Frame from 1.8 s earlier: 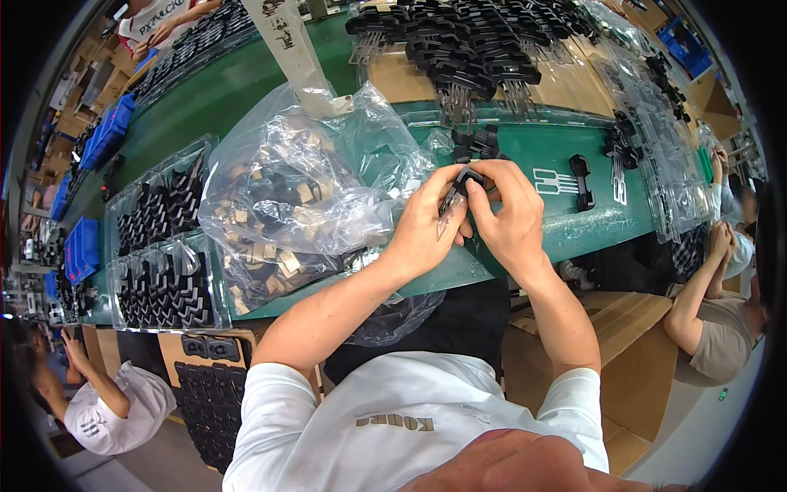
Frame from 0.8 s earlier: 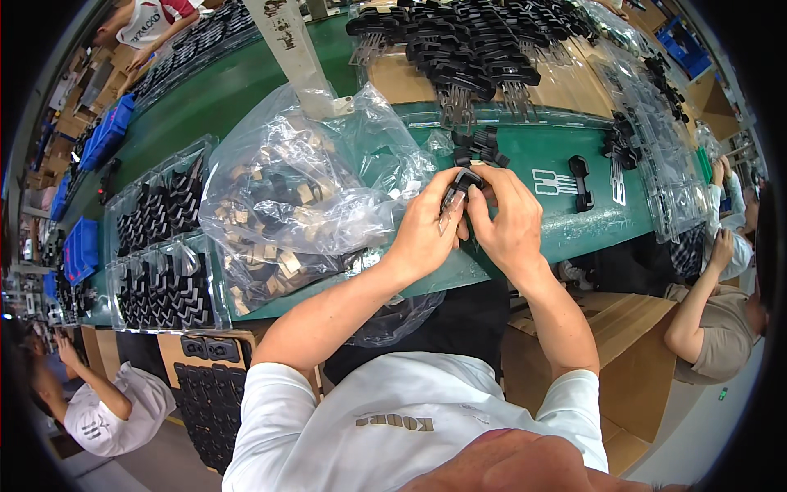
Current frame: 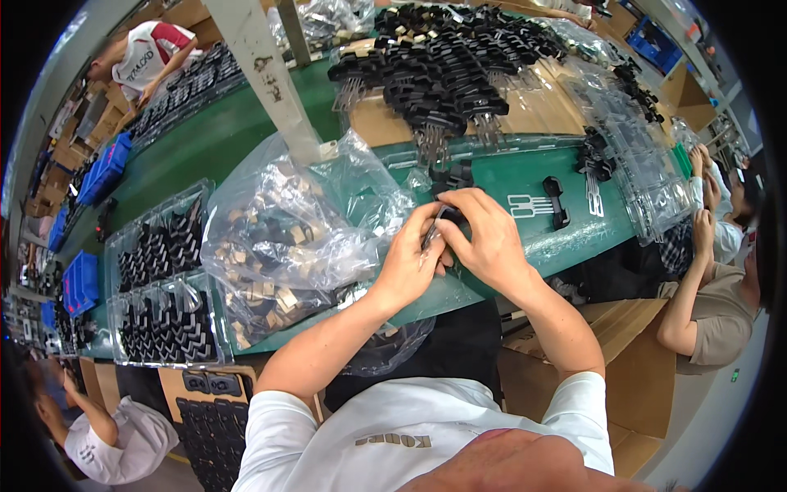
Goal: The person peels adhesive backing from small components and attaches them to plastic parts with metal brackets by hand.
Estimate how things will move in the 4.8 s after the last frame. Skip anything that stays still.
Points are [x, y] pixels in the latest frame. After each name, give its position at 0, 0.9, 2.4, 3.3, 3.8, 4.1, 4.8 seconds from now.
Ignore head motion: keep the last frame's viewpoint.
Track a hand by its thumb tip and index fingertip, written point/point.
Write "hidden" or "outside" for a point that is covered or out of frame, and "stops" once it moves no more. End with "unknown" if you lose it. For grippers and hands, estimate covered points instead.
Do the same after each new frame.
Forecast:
black plastic part with metal bracket: [439, 224] [547, 170] [539, 199] stops
black plastic part with metal bracket: hidden hidden hidden [593, 145] [590, 140] [611, 139] [466, 259]
left hand: [442, 234]/[446, 208] [451, 240]/[456, 221] [454, 245]/[461, 237] [448, 244]/[456, 235] [443, 239]/[451, 231] [445, 241]/[453, 233] [456, 250]/[469, 231]
right hand: [452, 219]/[452, 203] [564, 175]/[569, 169] [553, 204]/[563, 185] [580, 156]/[588, 152] [596, 144]/[600, 144] [627, 137]/[627, 142] [502, 276]/[496, 266]

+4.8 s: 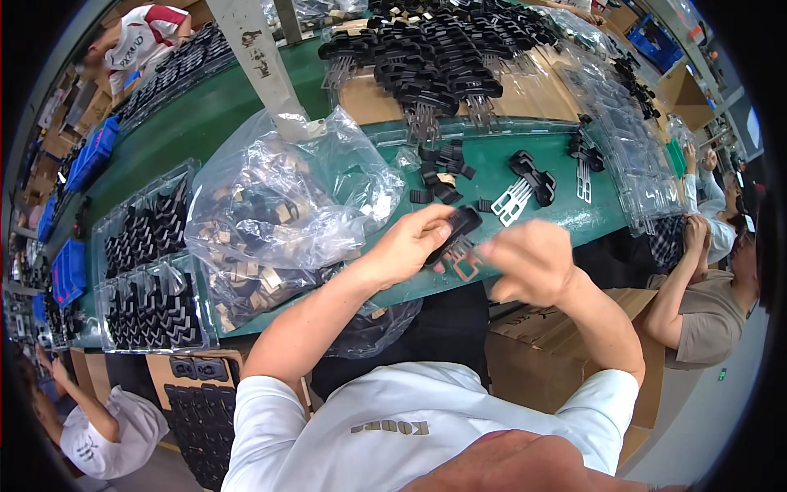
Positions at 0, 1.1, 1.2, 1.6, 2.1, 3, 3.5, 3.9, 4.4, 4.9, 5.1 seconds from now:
black plastic part with metal bracket: [455, 241] [441, 246] [440, 246] [439, 251] [440, 252] [444, 255] [445, 258] [442, 256] [445, 263] stops
small black adhesive pad: [484, 205] [460, 204] [459, 205] [455, 207] [453, 207] [457, 216] stops
left hand: [446, 231]/[459, 213] [449, 214]/[451, 198] [450, 215]/[452, 202] [452, 221]/[450, 218] [449, 224]/[450, 220] [449, 229]/[448, 223] [449, 230]/[450, 226] stops
right hand: [492, 260]/[486, 249] [471, 204]/[469, 202] [472, 205]/[469, 201] [469, 214]/[463, 206] [465, 214]/[462, 209] [469, 224]/[469, 222] [470, 228]/[470, 227] [475, 225]/[476, 223] [472, 229]/[470, 228] stops

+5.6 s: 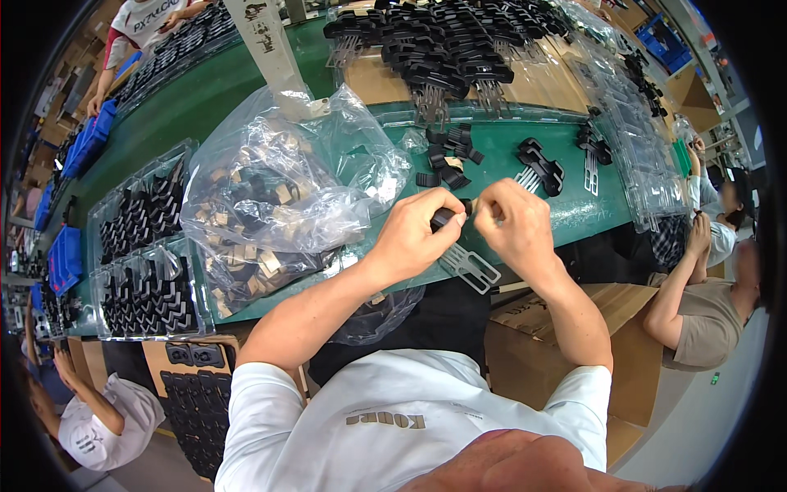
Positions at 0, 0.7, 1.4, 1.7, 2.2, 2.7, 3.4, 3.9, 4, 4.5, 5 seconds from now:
black plastic part with metal bracket: [448, 250] [442, 226] [444, 229] [445, 229] [441, 239] [437, 238] [445, 229] [451, 217] stops
small black adhesive pad: [466, 207] [458, 176] [460, 178] [461, 179] [465, 192] [484, 195] [486, 198] [473, 186] [469, 186] [456, 187] [456, 187]
left hand: [455, 222]/[453, 219] [448, 190]/[447, 191] [455, 192]/[454, 194] [457, 193]/[455, 195] [456, 207]/[456, 207] [443, 206]/[458, 202] [448, 204]/[460, 192] [449, 208]/[460, 174] stops
right hand: [487, 209]/[489, 210] [480, 295]/[480, 293] [412, 309]/[397, 297] [426, 337]/[405, 326] [485, 210]/[477, 184] [487, 196]/[477, 187] [488, 194]/[484, 182] [480, 193]/[478, 186] [474, 196]/[473, 190] [466, 196]/[467, 188] [465, 199]/[466, 189]

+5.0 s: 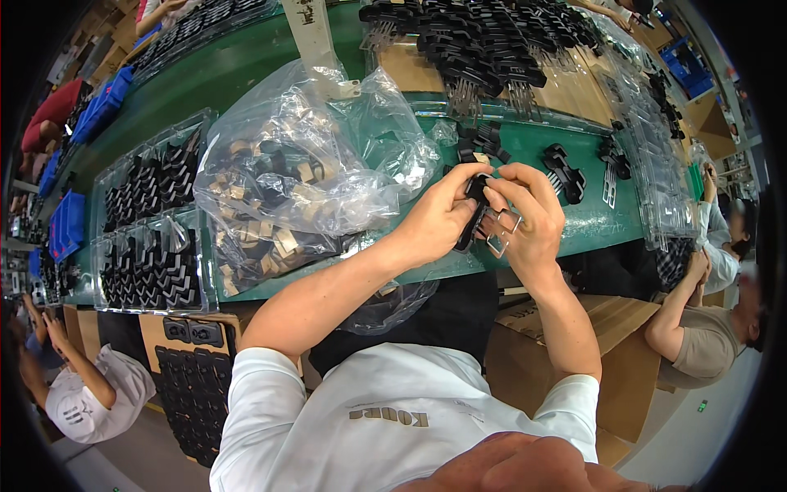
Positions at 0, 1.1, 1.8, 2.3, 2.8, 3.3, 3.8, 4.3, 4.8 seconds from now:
left hand: [471, 207]/[488, 171] [471, 207]/[488, 175] [472, 206]/[487, 180] [467, 194]/[477, 182] stops
right hand: [490, 195]/[493, 185] [495, 203]/[492, 188] [496, 218]/[485, 187] [501, 208]/[490, 179] [493, 199]/[492, 182] stops

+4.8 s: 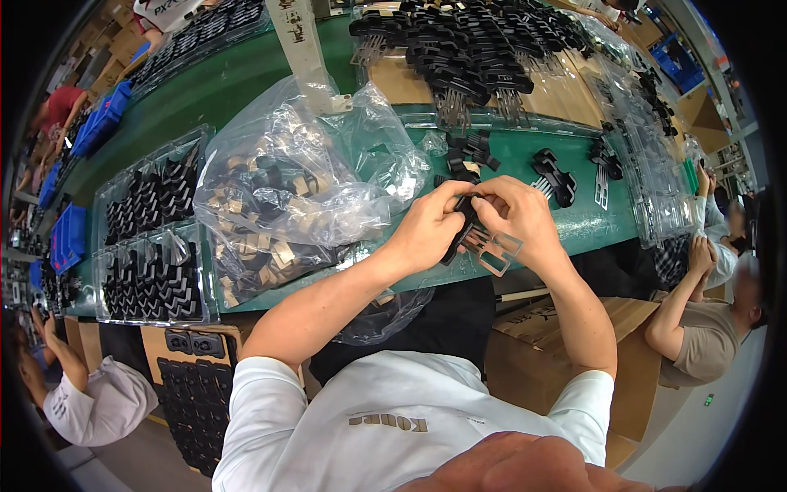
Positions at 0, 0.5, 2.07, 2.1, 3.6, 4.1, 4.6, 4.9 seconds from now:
black plastic part with metal bracket: [467, 229] [470, 223] [460, 226] [461, 225] [439, 241] [440, 240] [444, 244] [448, 246]
left hand: [455, 218]/[474, 194] [464, 219]/[482, 194] [467, 207]/[483, 198] [467, 206]/[482, 198] [455, 203]/[457, 204] [459, 203]/[461, 203] [457, 210]/[461, 208] [458, 214]/[464, 207]
right hand: [482, 207]/[482, 201] [493, 203]/[488, 200] [503, 163]/[505, 153] [505, 163]/[507, 153] [478, 203]/[477, 186] unknown

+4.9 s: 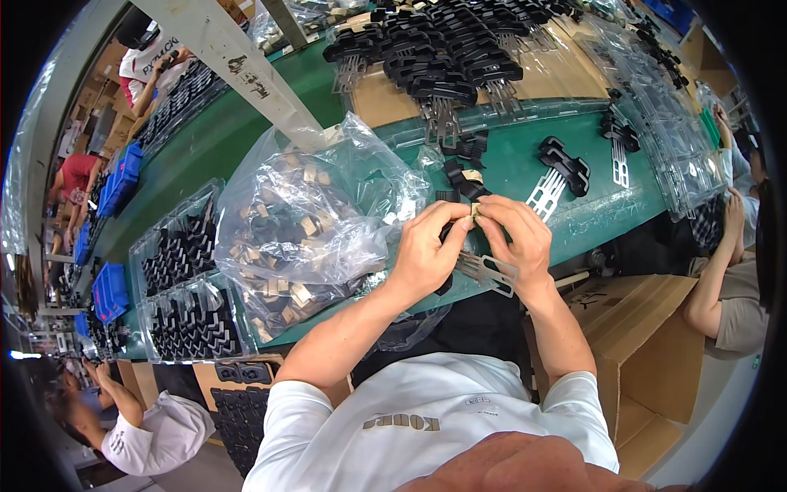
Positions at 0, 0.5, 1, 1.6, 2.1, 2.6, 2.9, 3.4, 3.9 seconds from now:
black plastic part with metal bracket: [459, 261] [465, 267] [467, 274] [467, 273] [449, 255] [455, 248] [457, 250] [459, 264] [455, 260]
small black adhesive pad: [475, 212] [475, 214] [476, 219] [475, 218] [470, 199] [473, 191] [478, 192] [486, 207] [514, 211]
tan backing paper: [475, 210] hidden hidden hidden [527, 223] hidden hidden hidden hidden
left hand: [465, 226]/[470, 219] [466, 229]/[469, 223] [467, 234]/[471, 229] [466, 233]/[469, 231] [454, 217]/[458, 218] [458, 205]/[465, 206] [463, 208]/[468, 209] [471, 221]/[474, 222] [456, 225]/[471, 214]
right hand: [481, 219]/[483, 208] [484, 225]/[484, 215] [482, 226]/[482, 221] [483, 222]/[484, 221] [537, 225]/[533, 224] [438, 319]/[430, 313] [448, 330]/[435, 322] [520, 240]/[518, 218] [508, 218]/[501, 198]

